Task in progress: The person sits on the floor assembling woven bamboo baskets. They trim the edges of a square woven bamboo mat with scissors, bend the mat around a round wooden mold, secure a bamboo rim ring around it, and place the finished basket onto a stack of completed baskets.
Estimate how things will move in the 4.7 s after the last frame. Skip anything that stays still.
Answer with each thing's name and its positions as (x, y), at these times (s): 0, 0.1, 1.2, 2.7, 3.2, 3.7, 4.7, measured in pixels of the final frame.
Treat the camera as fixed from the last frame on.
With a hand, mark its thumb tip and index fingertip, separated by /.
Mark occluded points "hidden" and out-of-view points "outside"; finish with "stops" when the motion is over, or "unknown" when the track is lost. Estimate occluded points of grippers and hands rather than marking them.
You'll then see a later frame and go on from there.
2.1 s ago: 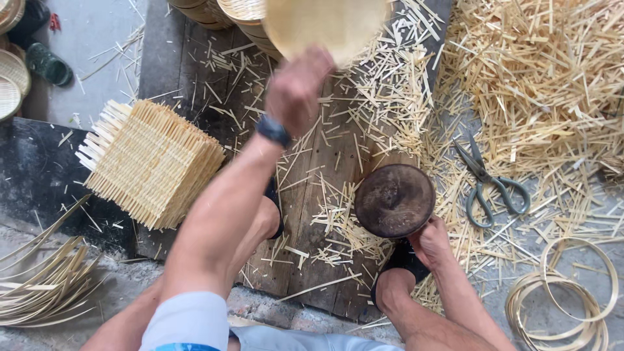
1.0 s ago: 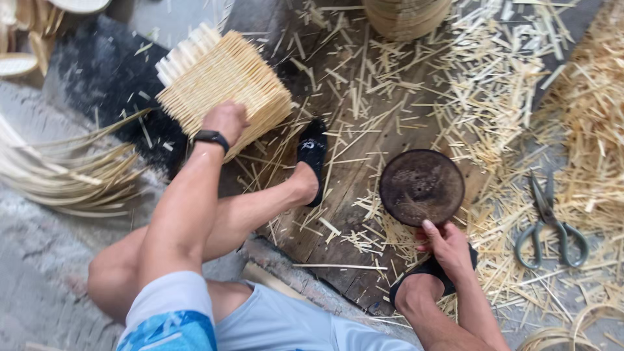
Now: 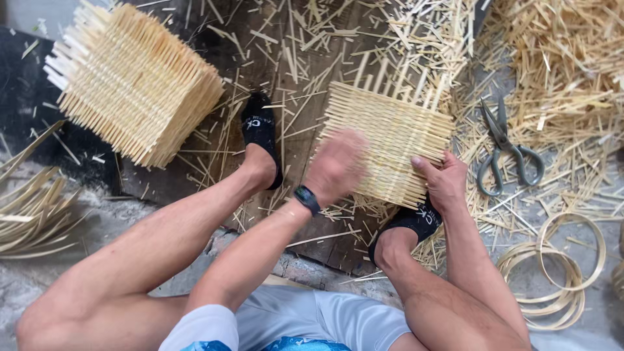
bamboo rim ring: (571, 251) (571, 251) (580, 276) outside (459, 300) (419, 207) (393, 152)
left hand: (359, 168)/(361, 144) (335, 142)/(314, 115) (291, 128)/(262, 106) (376, 120)/(361, 173) (359, 110)/(354, 137) (352, 83)/(336, 108) (343, 124)/(339, 119)
right hand: (414, 160)/(421, 148) (414, 160)/(420, 151) (509, 248)/(535, 255) (375, 187)/(383, 179) (469, 147)/(440, 149) (474, 129)/(458, 154) (427, 143)/(432, 139)

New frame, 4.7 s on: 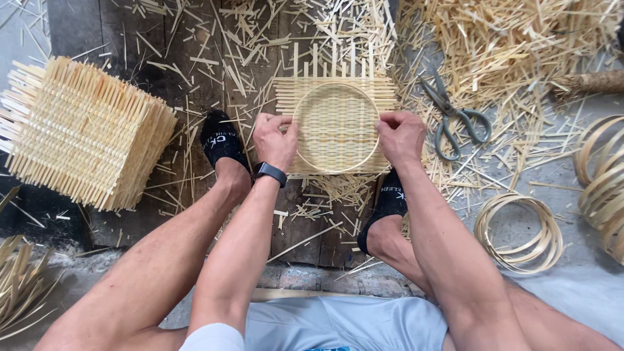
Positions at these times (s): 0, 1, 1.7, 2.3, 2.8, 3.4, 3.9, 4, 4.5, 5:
dark round wooden mold: hidden hidden hidden hidden hidden hidden (331, 138) (331, 138) (335, 127) (342, 130)
woven bamboo mat: (335, 125) (331, 125) (327, 123) (346, 127) (329, 140) (325, 134) (336, 136) (336, 136) (336, 122) (344, 127)
bamboo rim ring: (336, 128) (330, 130) (326, 132) (338, 134) (329, 141) (327, 134) hidden hidden hidden hidden
large metal scissors: (451, 113) (451, 113) (451, 113) (451, 113) (451, 113) (451, 113) (451, 113) (449, 119) (437, 126) (417, 175)
left hand: (296, 121)/(291, 117) (290, 135)/(285, 124) (290, 123)/(286, 121) (331, 101)/(333, 90) (326, 95)/(323, 98) (339, 115)/(326, 103) (319, 180)/(327, 166) (322, 172)/(322, 152) (349, 149)/(342, 105) (362, 148)/(339, 104)
right hand: (377, 122)/(381, 117) (370, 122)/(370, 119) (366, 129)/(371, 128) (309, 176)/(307, 128) (342, 113)/(346, 98) (391, 94)/(387, 96) (455, 141)/(463, 141) (435, 146)/(454, 132) (433, 159)/(448, 147) (404, 189)/(421, 183)

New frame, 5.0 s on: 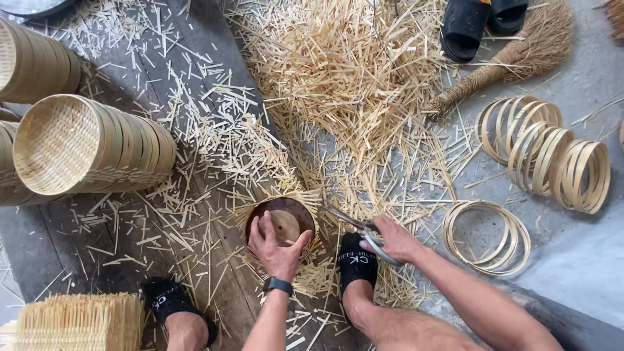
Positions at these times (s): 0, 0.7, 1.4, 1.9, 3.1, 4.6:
large metal scissors: (363, 228) (337, 203) (320, 200) (319, 200) (313, 194) (315, 196)
left hand: (305, 232)/(265, 209) (307, 239)/(282, 204) (302, 241)/(280, 206) (297, 251)/(290, 209) (293, 250)/(286, 213) (299, 241)/(284, 209)
right hand: (361, 245)/(375, 229) (355, 206)/(360, 202) (347, 195)/(344, 193) (345, 201)/(344, 190) (337, 200)/(339, 185) (337, 201)/(342, 187)

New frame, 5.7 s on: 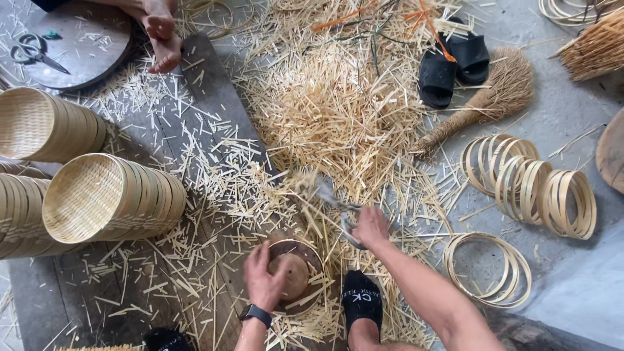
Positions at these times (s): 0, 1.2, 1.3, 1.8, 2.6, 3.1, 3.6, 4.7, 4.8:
dark round wooden mold: (290, 274) (292, 279) (292, 279) (290, 274) (296, 272) (326, 255) (334, 269) (321, 263) (321, 263)
woven bamboo mat: (290, 275) (292, 281) (292, 281) (290, 276) (287, 273) (268, 280) (253, 273) (71, 179) (75, 176)
bamboo rim ring: (290, 276) (292, 281) (292, 281) (290, 276) (289, 274) (268, 280) (253, 273) (71, 179) (75, 176)
large metal scissors: (341, 208) (361, 204) stops
left hand: (292, 262)/(271, 240) (261, 286)/(257, 288) (263, 285)/(260, 287) (260, 294)/(267, 290) (273, 291)/(266, 276) (226, 276)/(242, 272) (292, 258)/(279, 251) (98, 194)/(104, 186) (102, 192)/(111, 187)
right hand: (357, 227)/(365, 221) (356, 207)/(350, 212) (327, 256)/(329, 256) (321, 271)/(323, 270) (294, 288)/(306, 244) (348, 245)/(327, 252) (356, 267)/(346, 268) (344, 248)/(348, 268) (344, 248)/(349, 268)

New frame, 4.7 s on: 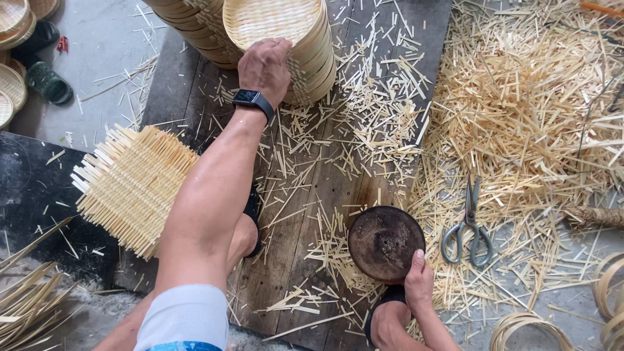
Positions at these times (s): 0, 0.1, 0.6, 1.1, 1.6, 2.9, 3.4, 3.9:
dark round wooden mold: (386, 244) (387, 244) (386, 244) (356, 219) (354, 217) hidden hidden hidden
woven bamboo mat: (135, 190) (135, 190) (135, 190) (134, 193) (133, 184) (362, 226) stops
left hand: (279, 45)/(288, 42) (282, 46)/(291, 46) (283, 61)/(291, 62) (245, 223)/(242, 198) (251, 242)/(256, 234) (325, 225)/(317, 216) (342, 262)/(364, 234) (337, 269)/(356, 238)
right hand: (420, 251)/(407, 268) (420, 251)/(407, 268) (419, 250)/(404, 256) (371, 248)/(360, 260) (375, 252)/(368, 258) (391, 238)/(396, 232) (393, 236)/(397, 230) (386, 236)/(393, 233)

